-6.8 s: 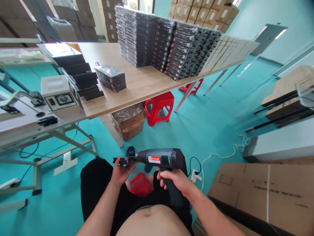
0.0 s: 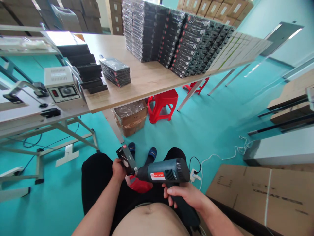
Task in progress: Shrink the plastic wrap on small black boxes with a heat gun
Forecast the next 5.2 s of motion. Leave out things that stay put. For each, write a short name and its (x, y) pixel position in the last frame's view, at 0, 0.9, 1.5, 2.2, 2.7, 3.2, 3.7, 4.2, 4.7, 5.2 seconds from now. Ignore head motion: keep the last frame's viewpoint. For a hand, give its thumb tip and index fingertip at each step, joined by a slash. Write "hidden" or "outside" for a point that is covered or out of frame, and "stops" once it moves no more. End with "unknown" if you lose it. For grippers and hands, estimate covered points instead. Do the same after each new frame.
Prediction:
heat gun: (167, 172) (173, 156) (155, 164) (159, 146) (162, 147) (167, 159) (161, 169) (152, 165) (164, 163) (163, 155)
left hand: (122, 157)/(124, 156) (127, 156)/(137, 155) (128, 155)/(135, 157) (126, 155)/(135, 155) unknown
right hand: (168, 188)/(163, 185) (173, 165)/(169, 164) (161, 182)/(156, 180) (158, 161)/(155, 159) (159, 160)/(156, 158) (167, 179)/(163, 177) (166, 185)/(161, 182) (158, 182)/(156, 181) (168, 178)/(163, 175) (161, 173)/(157, 170)

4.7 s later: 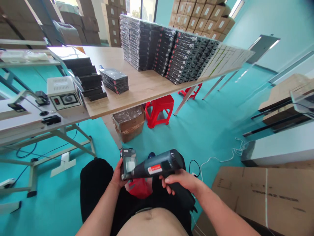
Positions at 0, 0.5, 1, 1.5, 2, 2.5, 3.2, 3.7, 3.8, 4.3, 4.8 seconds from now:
heat gun: (162, 165) (161, 157) (154, 162) (167, 159) (173, 164) (168, 167) (169, 170) (170, 158) (170, 158) (166, 168) (172, 160)
small black plastic-wrapped box: (128, 163) (124, 161) (120, 162) (128, 160) (124, 161) (124, 162) (129, 165) (134, 171) (134, 171) (132, 162) (136, 162)
left hand: (124, 159)/(131, 157) (120, 158)/(126, 159) (120, 158)/(124, 159) (120, 159)/(125, 158) (123, 166)/(123, 162) (122, 166)/(123, 161) (126, 165)/(129, 162) (130, 167)/(132, 165) (130, 168)/(132, 165) (130, 168)/(129, 160) (131, 167)/(130, 158)
right hand: (167, 178)/(162, 176) (160, 174)/(156, 173) (156, 176)/(153, 175) (167, 172)/(163, 171) (174, 179)/(169, 177) (169, 184)/(164, 182) (170, 184)/(165, 183) (171, 171)/(166, 170) (171, 171)/(165, 170) (170, 182)/(166, 181) (173, 174)/(169, 173)

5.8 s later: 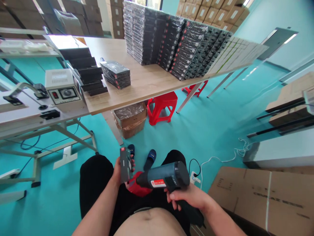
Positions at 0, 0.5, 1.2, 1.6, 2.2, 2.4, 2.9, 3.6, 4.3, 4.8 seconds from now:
heat gun: (165, 177) (178, 161) (176, 160) (171, 162) (162, 166) (162, 163) (158, 164) (166, 163) (170, 157) (162, 179)
small black plastic-wrapped box: (126, 165) (136, 165) (139, 161) (138, 162) (133, 163) (135, 163) (133, 161) (135, 161) (136, 168) (128, 165)
left hand: (123, 157)/(132, 156) (132, 164)/(134, 159) (132, 166)/(136, 158) (133, 167)/(137, 158) (135, 167)/(137, 160) (135, 167)/(137, 160) (134, 166)/(136, 159) (132, 165)/(134, 158) (129, 165)/(130, 161) (124, 164)/(124, 160)
right hand: (172, 196)/(166, 192) (180, 173)/(175, 171) (177, 173)/(172, 172) (172, 176)/(167, 174) (163, 181)/(159, 179) (159, 182)/(156, 180) (160, 180)/(158, 178) (168, 178)/(165, 176) (170, 172)/(165, 170) (167, 200)/(163, 197)

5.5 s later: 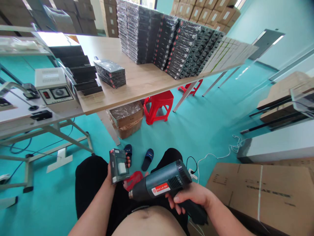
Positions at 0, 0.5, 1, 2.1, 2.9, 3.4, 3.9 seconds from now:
heat gun: (163, 182) (149, 158) (159, 150) (159, 158) (158, 148) (159, 150) (156, 166)
small black plastic-wrapped box: (119, 165) (125, 166) (126, 165) (125, 158) (124, 166) (127, 166) (123, 161)
left hand: (118, 155)/(127, 154) (122, 157)/(128, 157) (121, 157)/(127, 155) (118, 157)/(121, 154) (120, 157)/(127, 155) (121, 157)/(126, 156) (118, 155)/(123, 153)
right hand: (176, 200)/(167, 197) (154, 175)/(150, 174) (159, 165)/(157, 164) (158, 174)/(154, 173) (158, 160)/(153, 160) (158, 165)/(154, 164) (162, 178)/(158, 177)

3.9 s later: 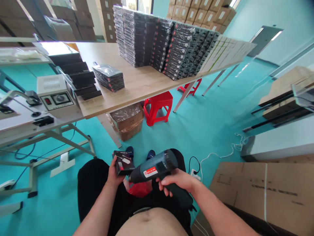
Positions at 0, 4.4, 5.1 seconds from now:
heat gun: (156, 167) (181, 159) (181, 161)
small black plastic-wrapped box: (108, 71) (140, 150) (144, 162)
left hand: (119, 157)/(124, 155) (144, 156)/(141, 151) (145, 168)/(144, 163)
right hand: (163, 179)/(158, 178) (178, 169)/(175, 169) (182, 174)/(178, 173)

